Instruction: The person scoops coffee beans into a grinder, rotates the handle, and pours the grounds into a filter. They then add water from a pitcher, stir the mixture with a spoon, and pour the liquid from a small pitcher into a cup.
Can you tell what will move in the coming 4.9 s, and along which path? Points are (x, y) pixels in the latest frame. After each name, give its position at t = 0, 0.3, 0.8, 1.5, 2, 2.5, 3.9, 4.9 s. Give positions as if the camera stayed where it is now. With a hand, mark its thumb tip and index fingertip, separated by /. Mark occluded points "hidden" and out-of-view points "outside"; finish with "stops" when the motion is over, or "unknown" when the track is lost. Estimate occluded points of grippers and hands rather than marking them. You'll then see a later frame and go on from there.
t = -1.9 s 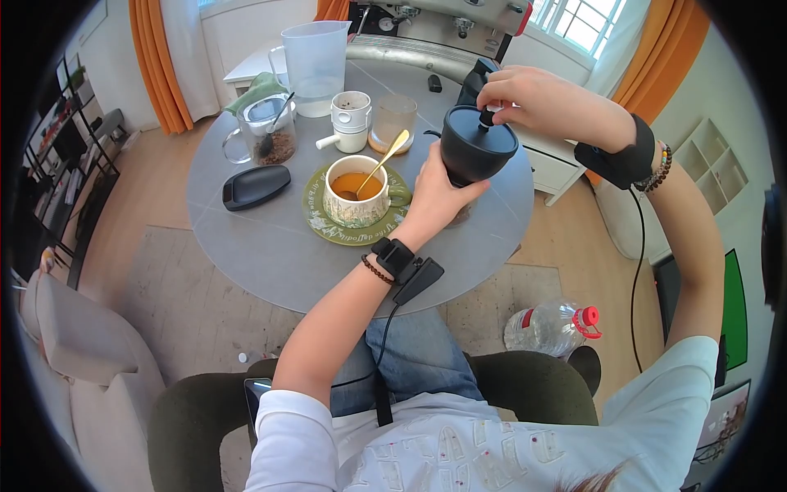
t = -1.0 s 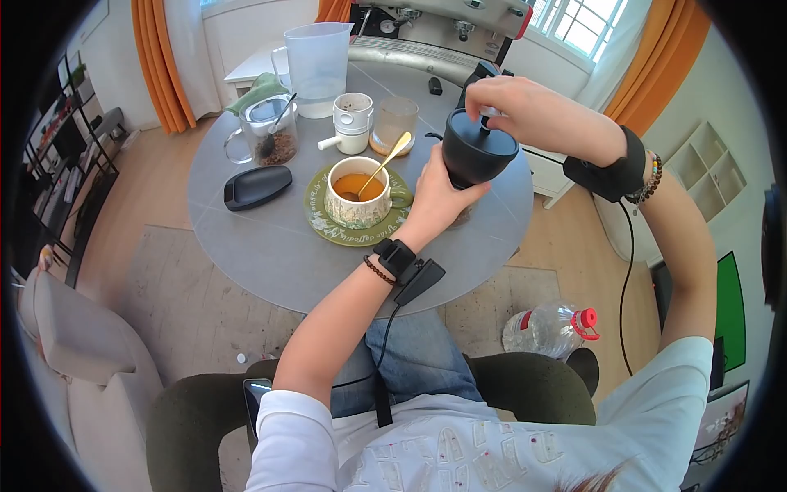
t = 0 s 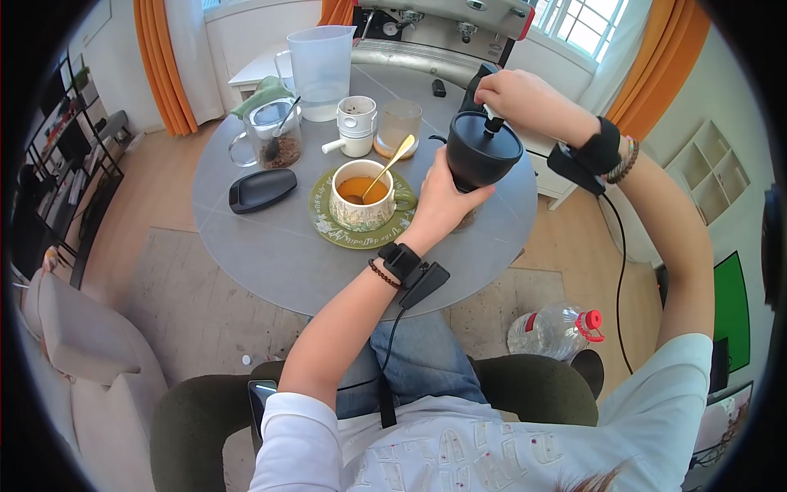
right hand: (482, 97)/(483, 100) (502, 128)/(475, 116) (488, 137)/(505, 115) (485, 122)/(526, 136) (500, 109)/(517, 119) (485, 133)/(498, 116) (494, 118)/(491, 112) (500, 132)/(485, 107)

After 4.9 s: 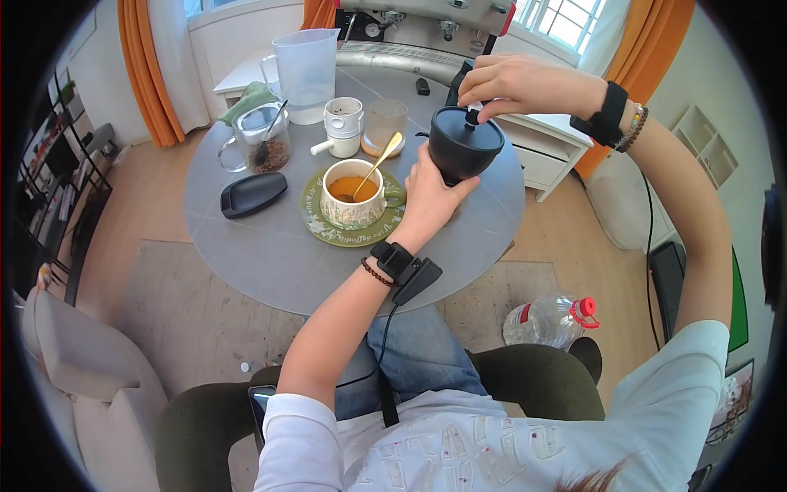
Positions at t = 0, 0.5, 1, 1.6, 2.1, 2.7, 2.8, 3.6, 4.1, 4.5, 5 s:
left hand: (475, 182)/(436, 142) (475, 181)/(436, 142) (477, 180)/(438, 144) (477, 178)/(435, 143) (482, 180)/(440, 141) (502, 116)/(451, 129) (499, 115)/(454, 125) (459, 114)/(455, 105) (460, 110)/(448, 106) (459, 116)/(459, 104) (463, 115)/(456, 105)
right hand: (486, 125)/(470, 102) (470, 120)/(493, 108) (461, 112)/(512, 125) (467, 112)/(495, 124) (486, 96)/(492, 122) (471, 176)/(483, 107) (453, 173)/(492, 103) (424, 169)/(454, 135) (422, 158)/(456, 143) (425, 161)/(461, 144) (426, 165)/(460, 143)

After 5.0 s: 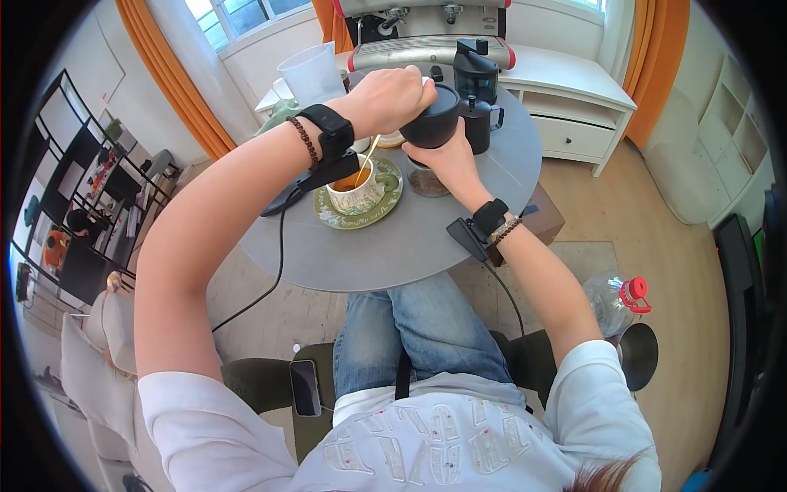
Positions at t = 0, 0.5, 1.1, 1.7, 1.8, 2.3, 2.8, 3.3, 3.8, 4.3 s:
black manual coffee grinder: (430, 134) (431, 135) (434, 131) (434, 131) (435, 132) (440, 133) (445, 134) (441, 138) (448, 130) (441, 128)
left hand: (422, 94)/(416, 87) (455, 127)/(405, 86) (445, 141)/(430, 87) (441, 140)/(439, 89) (443, 140)/(439, 87) (451, 139)/(438, 88) (461, 139)/(436, 85) (435, 147)/(451, 94) (455, 131)/(445, 88) (448, 127)/(440, 90)
right hand: (404, 148)/(442, 121) (460, 88)/(442, 60) (434, 99)/(441, 80) (425, 97)/(449, 86) (424, 93)/(451, 87) (427, 88)/(465, 93) (443, 83)/(443, 75) (449, 104)/(452, 83) (435, 83)/(480, 86) (456, 79)/(439, 71)

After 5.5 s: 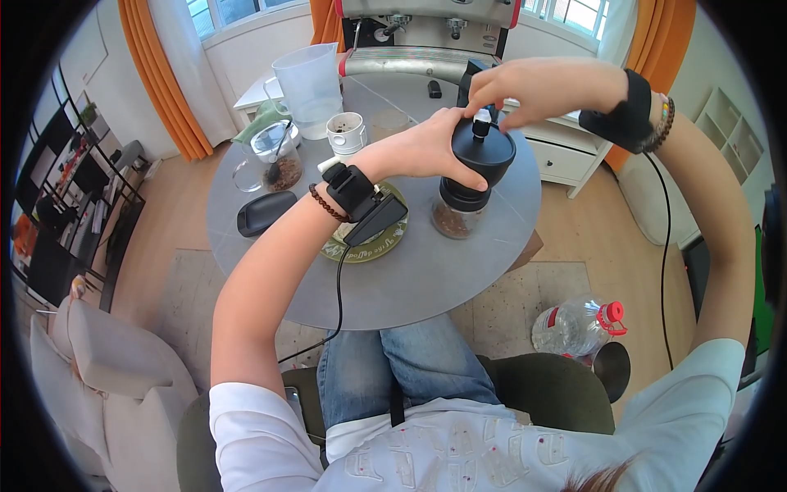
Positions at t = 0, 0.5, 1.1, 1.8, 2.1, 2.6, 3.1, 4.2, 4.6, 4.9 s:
right hand: (503, 127)/(481, 110) (473, 130)/(513, 127) (503, 134)/(480, 118) (480, 140)/(493, 119) (475, 141)/(492, 122) (465, 125)/(497, 117) (485, 103)/(497, 100) (501, 106)/(488, 101) (495, 136)/(484, 113) (463, 112)/(490, 119)

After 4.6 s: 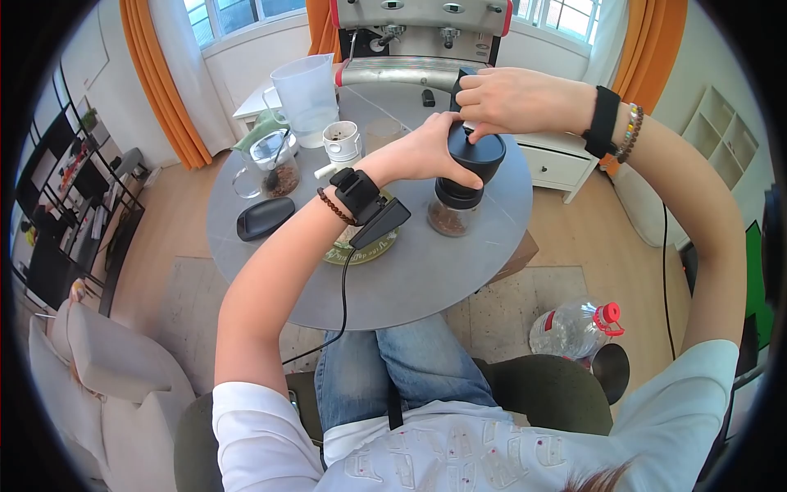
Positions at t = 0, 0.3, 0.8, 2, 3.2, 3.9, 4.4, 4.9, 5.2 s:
right hand: (481, 140)/(471, 118) (451, 118)/(478, 124) (453, 124)/(486, 133) (465, 125)/(502, 136) (457, 126)/(489, 125) (465, 122)/(465, 112) (478, 142)/(474, 110) (456, 132)/(506, 128) (460, 113)/(499, 134)

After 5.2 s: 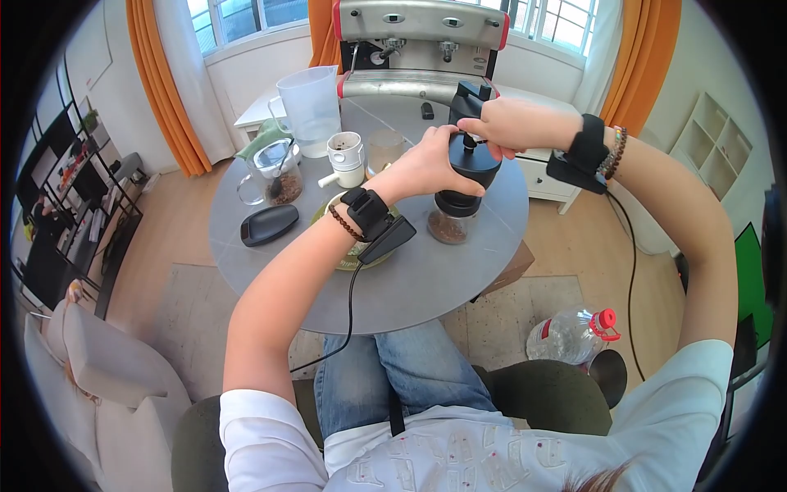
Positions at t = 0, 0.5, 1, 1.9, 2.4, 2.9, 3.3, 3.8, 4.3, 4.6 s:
right hand: (461, 125)/(498, 145) (487, 143)/(464, 128) (471, 154)/(474, 131) (466, 121)/(465, 121) (483, 147)/(465, 130) (455, 137)/(492, 147) (468, 132)/(482, 133) (479, 146)/(469, 135) (449, 135)/(477, 143) (453, 129)/(483, 150)

